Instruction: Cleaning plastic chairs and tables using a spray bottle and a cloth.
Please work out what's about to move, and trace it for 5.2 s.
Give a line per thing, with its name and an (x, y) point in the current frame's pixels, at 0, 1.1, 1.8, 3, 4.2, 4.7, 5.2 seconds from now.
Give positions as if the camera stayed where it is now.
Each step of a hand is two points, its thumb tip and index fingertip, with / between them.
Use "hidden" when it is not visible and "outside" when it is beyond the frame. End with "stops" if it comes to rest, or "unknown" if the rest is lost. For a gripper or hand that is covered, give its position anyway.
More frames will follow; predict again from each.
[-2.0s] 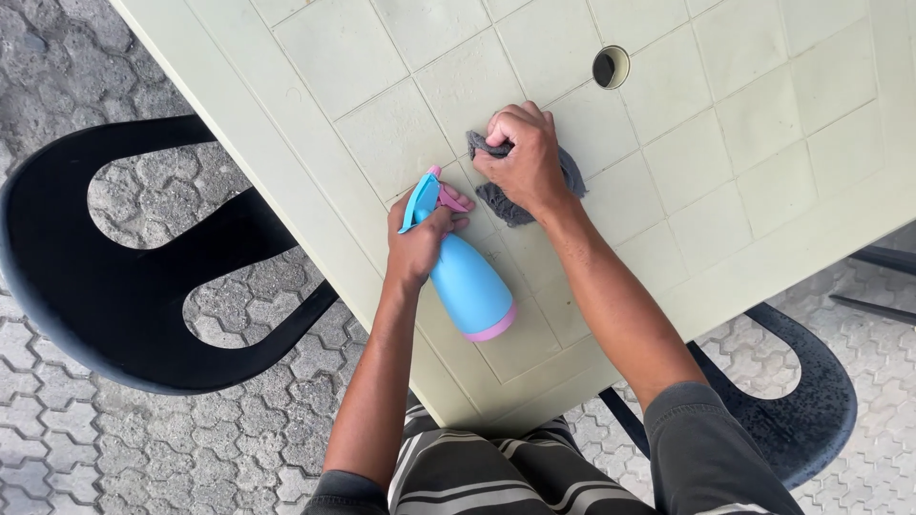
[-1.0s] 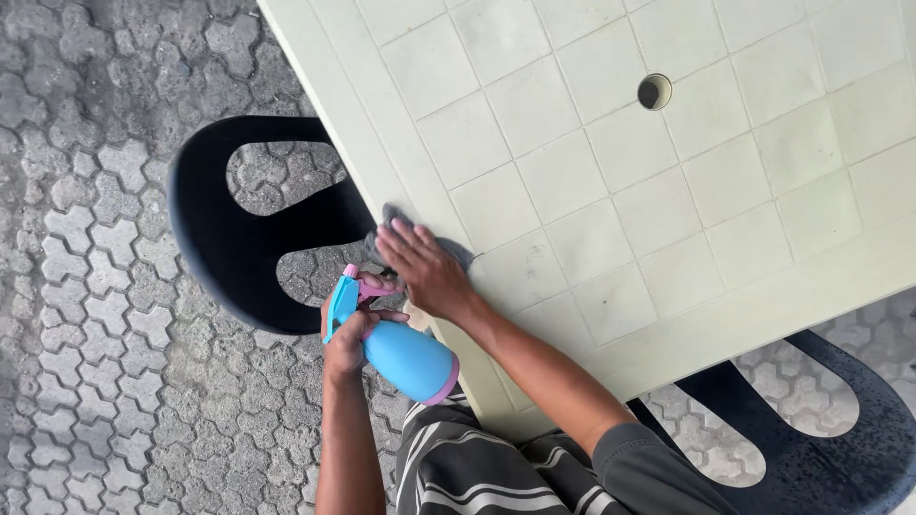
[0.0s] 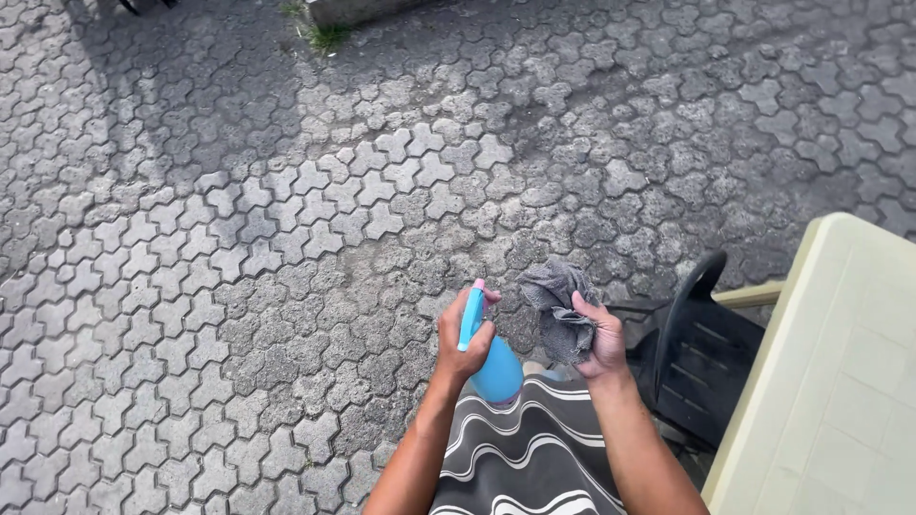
blue and pink spray bottle: (492, 360) (705, 121) (813, 127) (911, 195) outside outside outside
gray cleaning cloth: (560, 308) (787, 155) (796, 244) (868, 268) (914, 351) (895, 368) (841, 386)
left hand: (487, 325)/(494, 297) (742, 120)/(760, 119) (842, 158)/(848, 169) (915, 205)/outside outside outside outside
right hand: (575, 295)/(550, 277) (822, 160)/(822, 149) (817, 255)/(815, 266) (868, 254)/(884, 272) (915, 341)/outside (895, 346)/outside (847, 365)/(868, 391)

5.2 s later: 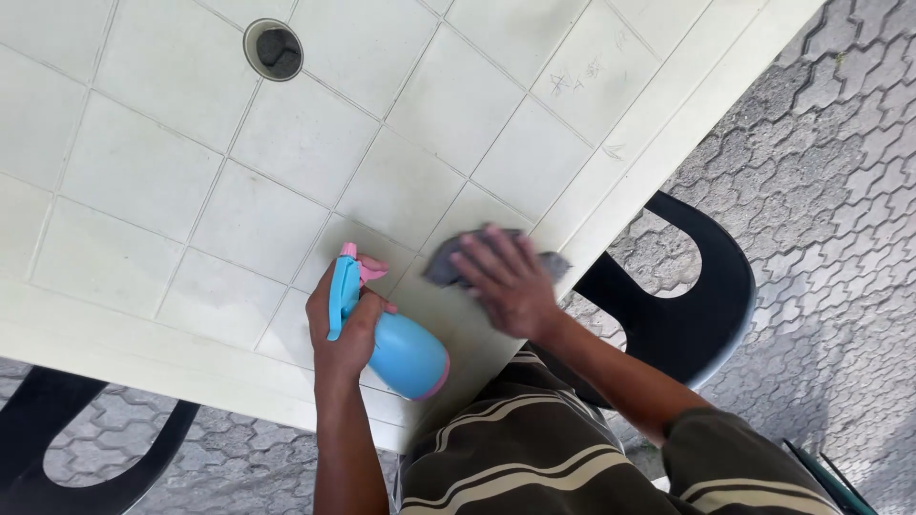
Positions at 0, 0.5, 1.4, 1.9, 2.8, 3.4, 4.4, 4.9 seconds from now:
blue and pink spray bottle: (398, 345) (389, 340) (219, 393) (218, 300) (275, 233) (218, 440) outside outside
gray cleaning cloth: (494, 262) (447, 235) (239, 129) (183, 122) outside (208, 312) (191, 405) outside
left hand: (369, 301)/(380, 265) (361, 288)/(368, 259) (184, 341)/(187, 294) (154, 236)/(163, 192) (206, 156)/(221, 125) (169, 409)/(151, 366) outside/(176, 499) outside
right hand: (473, 289)/(456, 256) (426, 262)/(407, 219) (201, 133)/(186, 63) (167, 156)/(98, 95) (148, 3)/outside (210, 330)/(153, 316) (193, 408)/(148, 408) outside

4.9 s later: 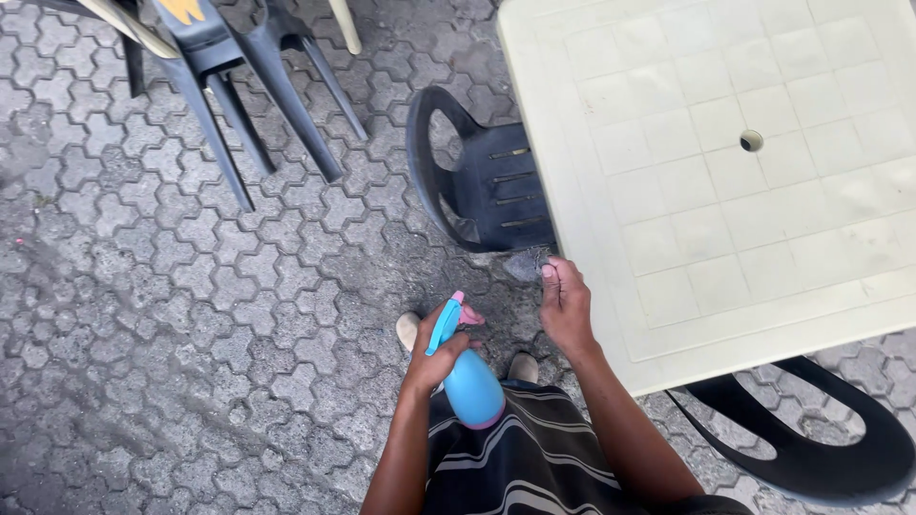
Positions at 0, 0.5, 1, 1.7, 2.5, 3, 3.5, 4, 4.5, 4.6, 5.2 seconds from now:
blue and pink spray bottle: (468, 378) (283, 311) (253, 102) outside outside outside outside outside outside outside outside
gray cleaning cloth: (532, 266) (320, 210) (329, 51) (483, 71) (564, 90) (594, 101) (564, 76) (630, 55) (633, 21) (637, 25) (561, 26)
left hand: (462, 340)/(473, 308) (286, 269)/(303, 212) (265, 74)/(293, 33) outside/(452, 1) outside (584, 21)/(585, 31) (591, 28)/(584, 32) outside outside outside outside
right hand: (546, 266)/(545, 262) (349, 187)/(331, 180) (339, 48)/(343, 26) (494, 63)/(507, 70) (546, 71)/(560, 86) (585, 78)/(608, 96) (553, 59)/(576, 67) (623, 28)/(643, 45) (622, 3)/(645, 12) (633, 7)/(656, 17) (550, 2)/(573, 17)

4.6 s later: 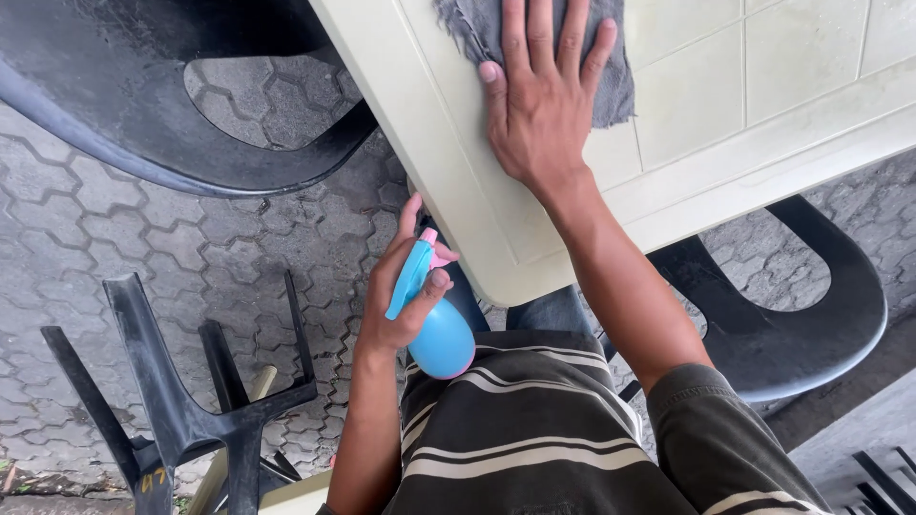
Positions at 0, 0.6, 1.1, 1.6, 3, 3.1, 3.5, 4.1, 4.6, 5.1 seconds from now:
blue and pink spray bottle: (435, 325) (422, 328) (417, 338) (410, 314) (590, 123) (542, 117) (382, 56) outside (275, 46) (251, 169)
gray cleaning cloth: (544, 50) (543, 207) (560, 175) (573, 89) outside outside outside outside outside (373, 50)
left hand: (442, 269)/(439, 243) (444, 271)/(446, 266) (447, 277)/(448, 267) (438, 243)/(438, 232) (614, 24)/(591, 34) (543, 12)/(529, 20) outside outside outside (215, 19)/(235, 8)
right hand: (488, 64)/outside (493, 232)/(513, 184) (511, 189)/(545, 138) (519, 101)/(548, 35) outside outside outside outside outside (348, 111)/(312, 71)

